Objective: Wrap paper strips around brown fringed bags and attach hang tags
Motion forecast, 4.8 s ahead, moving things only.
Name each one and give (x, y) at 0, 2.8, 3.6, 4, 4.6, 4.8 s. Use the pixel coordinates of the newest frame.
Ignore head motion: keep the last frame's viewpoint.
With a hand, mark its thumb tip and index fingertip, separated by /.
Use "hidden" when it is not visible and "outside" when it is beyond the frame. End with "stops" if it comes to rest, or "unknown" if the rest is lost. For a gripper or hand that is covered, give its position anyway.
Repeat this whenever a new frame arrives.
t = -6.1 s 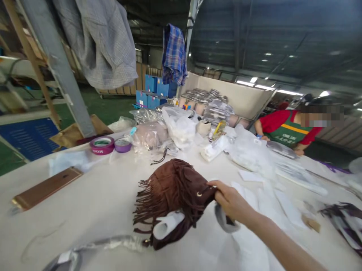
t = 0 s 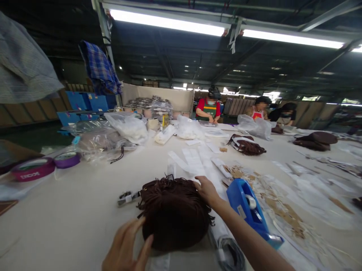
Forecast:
brown fringed bag: (175, 215) (166, 216) (165, 219) (165, 222) stops
left hand: (149, 237)/(146, 220) (168, 192)/(170, 193) (151, 183)/(150, 184) (147, 225)/(141, 198) (134, 233)/(128, 209) (129, 237)/(124, 225)
right hand: (194, 182)/(193, 180) (177, 198)/(171, 201) (189, 189)/(185, 188) (186, 239)/(186, 213) (215, 216)/(212, 213) (201, 239)/(198, 232)

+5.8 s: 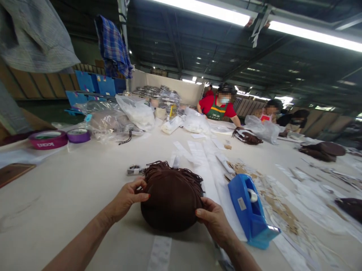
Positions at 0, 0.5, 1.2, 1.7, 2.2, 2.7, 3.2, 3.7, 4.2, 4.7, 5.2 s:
brown fringed bag: (171, 197) (172, 197) (170, 196) (169, 198) (167, 198) (166, 197) stops
left hand: (150, 195)/(144, 193) (154, 197)/(156, 187) (153, 196)/(146, 192) (147, 199)/(139, 198) (144, 198)/(134, 196) (143, 199)/(136, 199) (140, 199)/(129, 201) (138, 203)/(138, 200) (138, 200)/(137, 202) (132, 204)/(133, 207) (132, 204)/(130, 200)
right hand: (196, 212)/(197, 202) (195, 208)/(196, 200) (194, 205)/(200, 204) (192, 207)/(198, 204) (190, 207)/(199, 209) (189, 206)/(191, 201) (186, 206)/(196, 206) (189, 211)/(194, 212) (190, 208)/(189, 205) (193, 212)/(194, 212) (193, 213)/(190, 212)

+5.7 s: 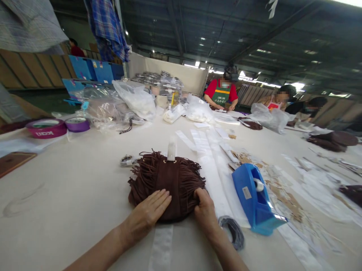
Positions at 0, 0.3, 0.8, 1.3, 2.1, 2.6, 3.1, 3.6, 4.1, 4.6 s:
left hand: (158, 204)/(173, 195) (161, 208)/(173, 198) (159, 208)/(165, 197) (167, 183)/(172, 175) (151, 163)/(142, 161) (167, 182)/(171, 172) stops
right hand: (199, 204)/(196, 201) (205, 208)/(195, 196) (168, 199)/(168, 186) (166, 200)/(167, 186) (165, 199)/(169, 185) (167, 200)/(170, 187) (172, 173)/(178, 161) (179, 172)/(182, 161) (188, 179)/(188, 169) (204, 206)/(193, 192)

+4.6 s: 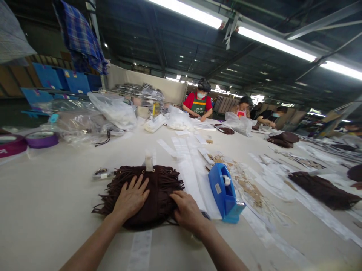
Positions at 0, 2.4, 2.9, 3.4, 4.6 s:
white foam sheet: hidden (270, 181) (221, 203) (128, 245) hidden
left hand: (145, 191)/(147, 180) (154, 187)/(155, 182) (152, 197)/(150, 197) (131, 206)/(144, 196) (138, 225)/(148, 212)
right hand: (180, 206)/(170, 195) (247, 185)/(245, 179) unknown

